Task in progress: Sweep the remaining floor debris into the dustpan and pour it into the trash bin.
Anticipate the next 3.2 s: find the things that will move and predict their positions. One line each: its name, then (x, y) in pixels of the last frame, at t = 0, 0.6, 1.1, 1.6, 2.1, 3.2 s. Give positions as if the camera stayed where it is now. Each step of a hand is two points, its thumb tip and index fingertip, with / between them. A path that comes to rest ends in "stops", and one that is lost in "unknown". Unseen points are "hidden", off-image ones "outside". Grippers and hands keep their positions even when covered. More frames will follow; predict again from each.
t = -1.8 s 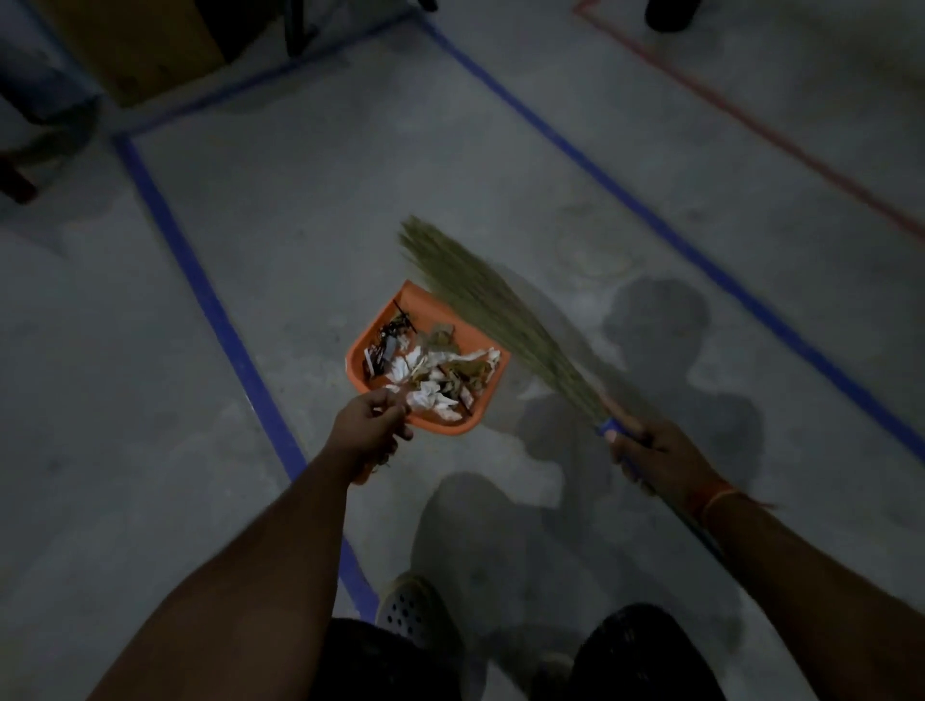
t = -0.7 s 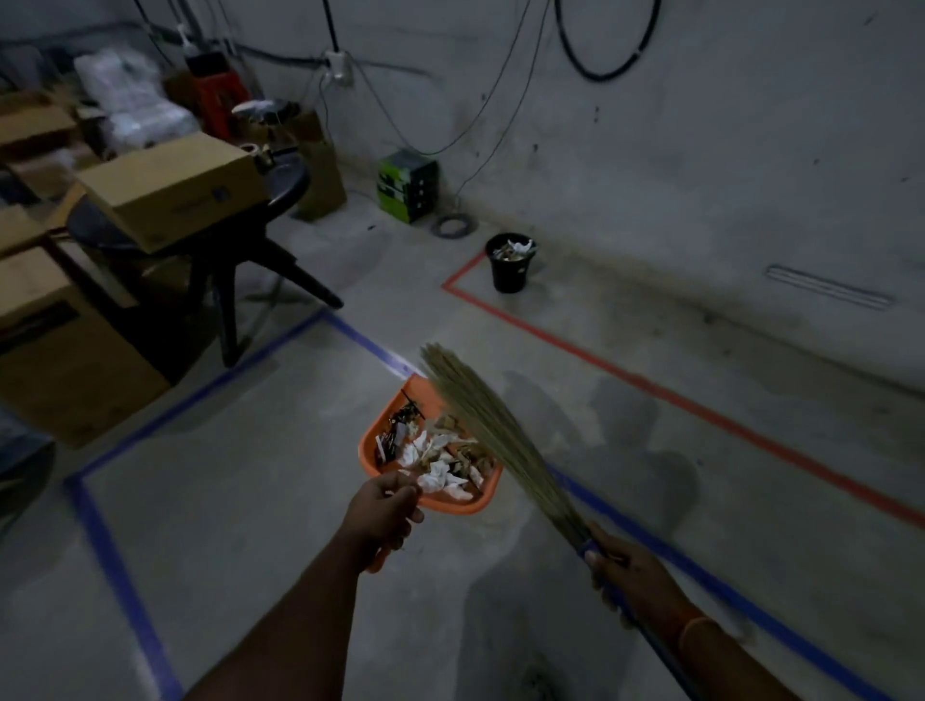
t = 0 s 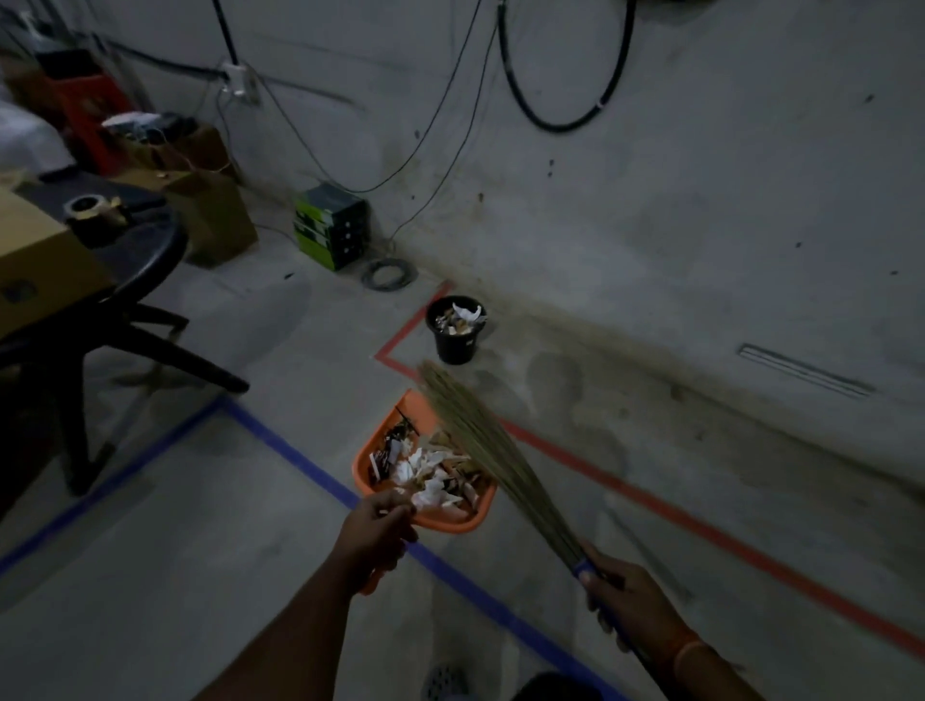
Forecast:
orange plastic dustpan: (425, 464) (436, 304) (433, 283) (437, 283) stops
grass broom with metal and purple handle: (574, 558) (537, 340) (514, 295) (502, 296) (510, 306) (519, 313)
pile of paper scraps and wrappers: (426, 471) (436, 308) (433, 286) (438, 285) (439, 290) (447, 291)
left hand: (406, 509)/(412, 520) (430, 331)/(434, 334) (427, 304)/(431, 305) (438, 298)/(442, 299) (442, 302)/(445, 303) (449, 301)/(451, 303)
right hand: (586, 577)/(581, 542) (541, 345)/(539, 333) (517, 296)/(515, 290) (505, 299)/(504, 291) (513, 309)/(512, 301) (521, 314)/(519, 311)

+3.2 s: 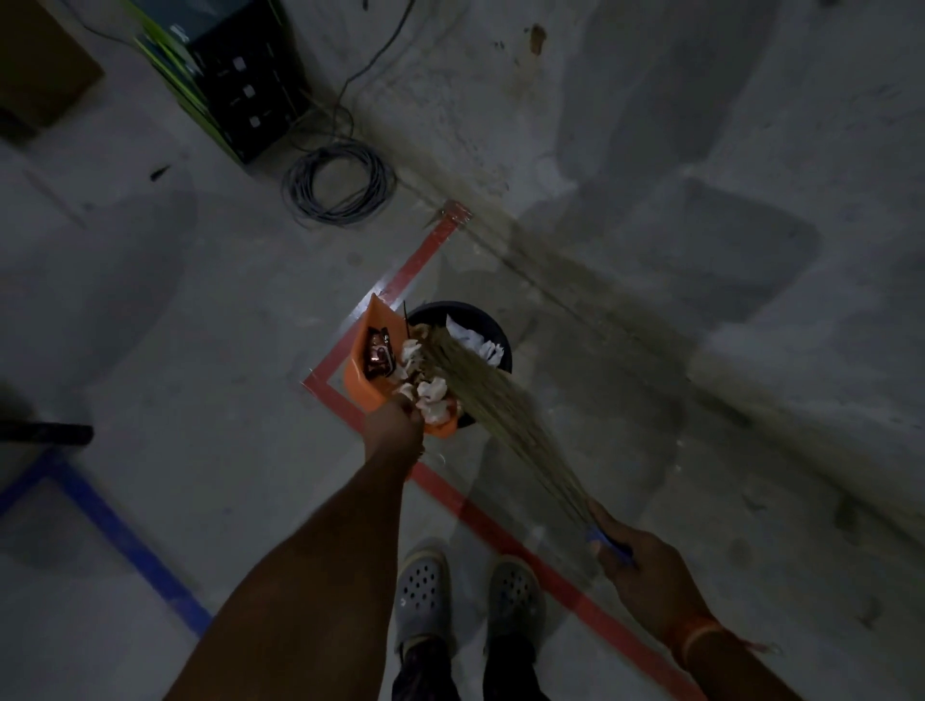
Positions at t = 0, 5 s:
grass broom with metal and purple handle: (590, 525) (671, 699)
right hand: (595, 547)/(591, 507) outside/(676, 645)

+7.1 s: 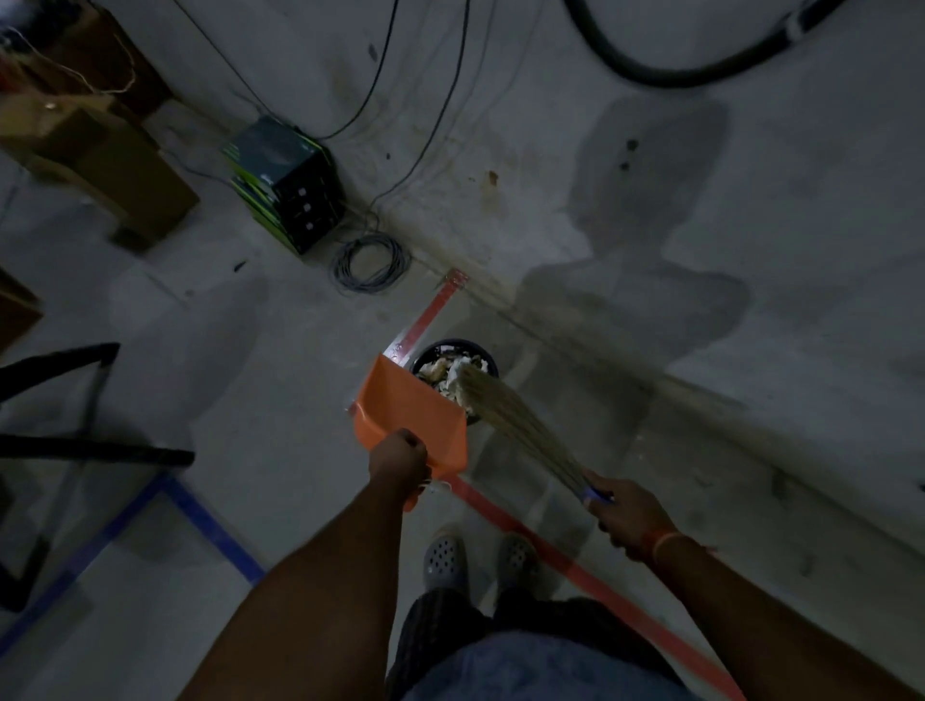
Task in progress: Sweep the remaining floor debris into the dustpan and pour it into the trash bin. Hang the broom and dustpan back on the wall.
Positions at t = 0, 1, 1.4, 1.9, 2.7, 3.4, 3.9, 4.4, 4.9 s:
orange plastic dustpan: (410, 419) (414, 462) (391, 502) (396, 693) outside outside hidden hidden hidden
grass broom with metal and purple handle: (584, 489) (616, 535) (603, 619) outside outside hidden hidden hidden hidden
left hand: (414, 448)/(421, 454) (408, 511)/(410, 520) (367, 564)/(374, 568) outside outside outside outside unknown
right hand: (587, 494)/(586, 464) (620, 547)/(624, 511) (606, 633)/(616, 580) outside outside unknown

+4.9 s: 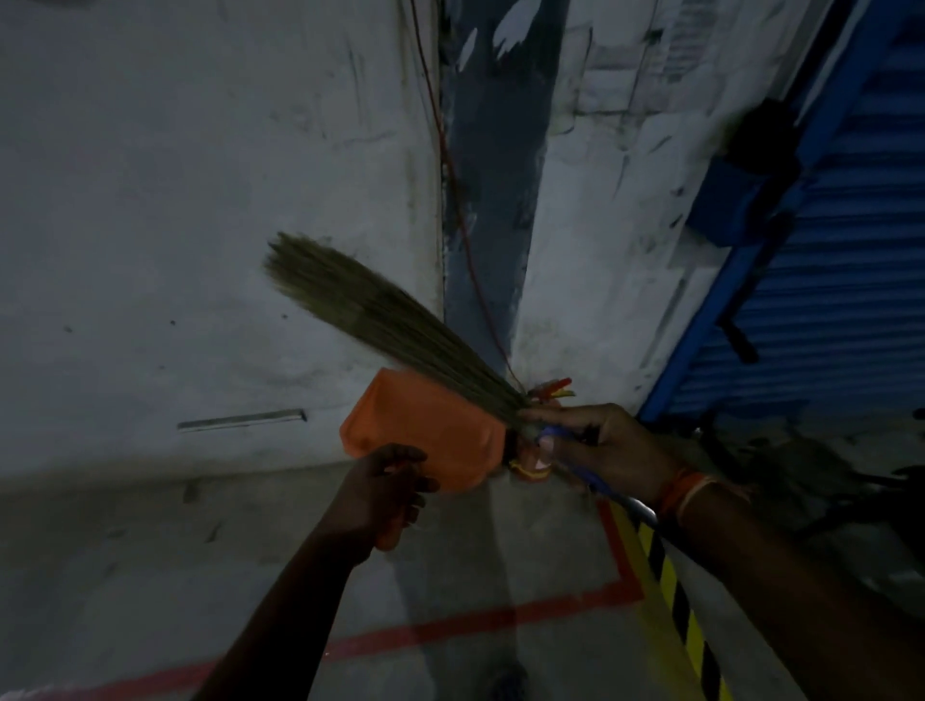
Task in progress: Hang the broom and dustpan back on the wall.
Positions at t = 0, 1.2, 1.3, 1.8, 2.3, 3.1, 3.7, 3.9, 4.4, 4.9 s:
orange plastic dustpan: (426, 431) (759, 418) (770, 420) (827, 437) (795, 442) (773, 400) (803, 400) (822, 368) (774, 214) (782, 50)
grass broom with metal and purple handle: (529, 421) (795, 330) (802, 328) (801, 320) (801, 318) (754, 321) (768, 324) (788, 317) (854, 179) outside
left hand: (414, 472)/(422, 466) (704, 384)/(698, 370) (706, 376)/(696, 353) (739, 340)/(720, 323) (722, 361)/(735, 337) (706, 275)/(704, 278) (760, 223)/(764, 242) (798, 149)/(811, 164) outside outside
right hand: (540, 434)/(526, 407) (809, 332)/(785, 318) (811, 333)/(792, 317) (815, 320)/(777, 304) (832, 310)/(765, 299) (762, 323)/(737, 305) (770, 318)/(749, 300) (792, 310)/(761, 292) (858, 183)/(841, 163) outside

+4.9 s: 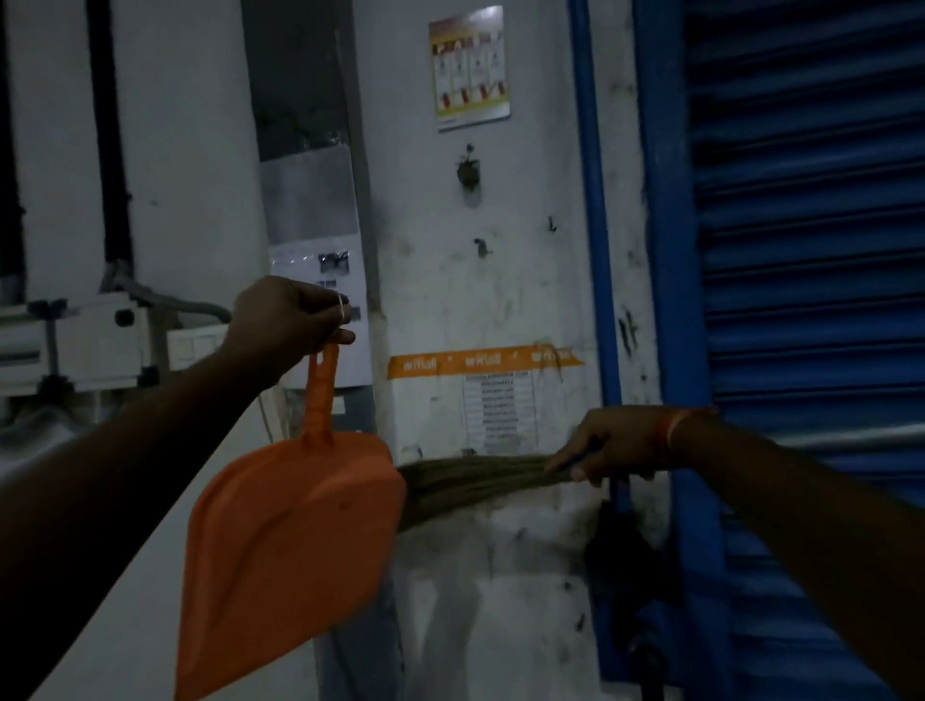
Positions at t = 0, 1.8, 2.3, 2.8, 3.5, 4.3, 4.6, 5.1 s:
orange plastic dustpan: (289, 549) (443, 308) (438, 318) (453, 321) (468, 311) stops
grass broom with metal and purple handle: (564, 467) hidden hidden (631, 328) (587, 415) (525, 488) (489, 497) (458, 532)
left hand: (346, 311)/(349, 309) (474, 173)/(453, 165) (468, 170)/(457, 173) (484, 195)/(470, 177) (520, 382)/(513, 357) (526, 506)/(516, 489) (486, 516)/(480, 511) (459, 557)/(452, 554)

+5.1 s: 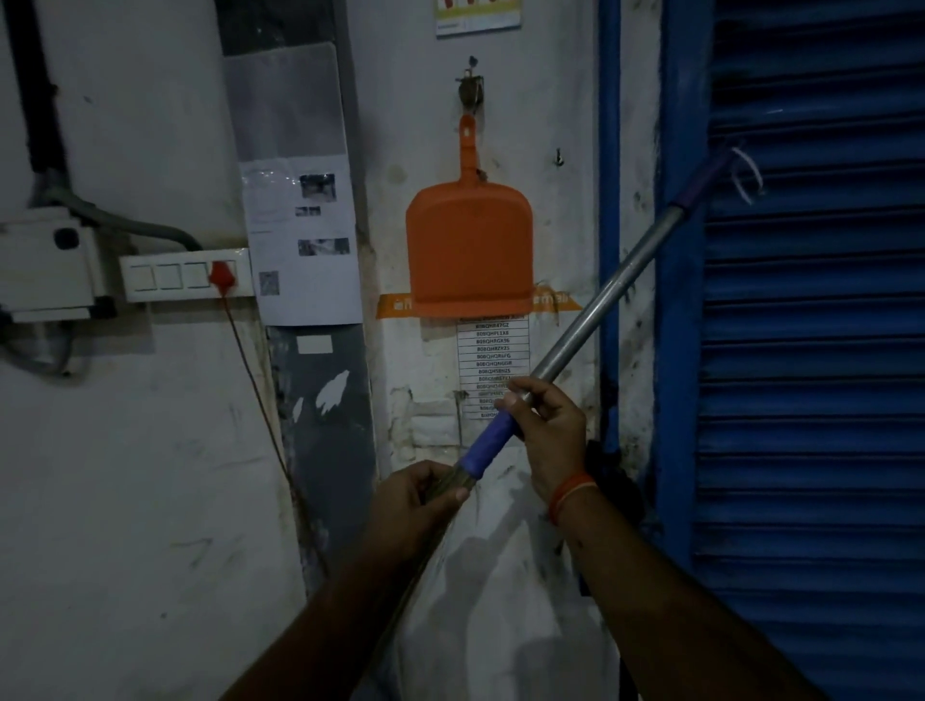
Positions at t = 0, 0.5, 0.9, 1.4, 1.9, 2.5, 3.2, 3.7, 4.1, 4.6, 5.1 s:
grass broom with metal and purple handle: (468, 468) (478, 527) (477, 549) (464, 567) (460, 580) (495, 523) (527, 454) (497, 367) (481, 314) (475, 281) (474, 286)
left hand: (469, 492)/(461, 489) (458, 382)/(463, 355) (469, 362)/(476, 340) (467, 375)/(476, 353) (479, 399)/(492, 381) (475, 294)/(485, 265) (509, 282)/(515, 261) (502, 282)/(513, 260) (481, 199)/(490, 178) (477, 164)/(484, 148) (477, 170)/(482, 153)
right hand: (509, 399)/(511, 385) (474, 445)/(467, 433) (454, 467)/(445, 455) (491, 318)/(486, 299) (474, 316)/(466, 294) (478, 375)/(467, 359) (524, 246)/(521, 244) (500, 154)/(498, 155) (476, 78)/(478, 75) (468, 70)/(473, 64) (478, 74)/(479, 70)

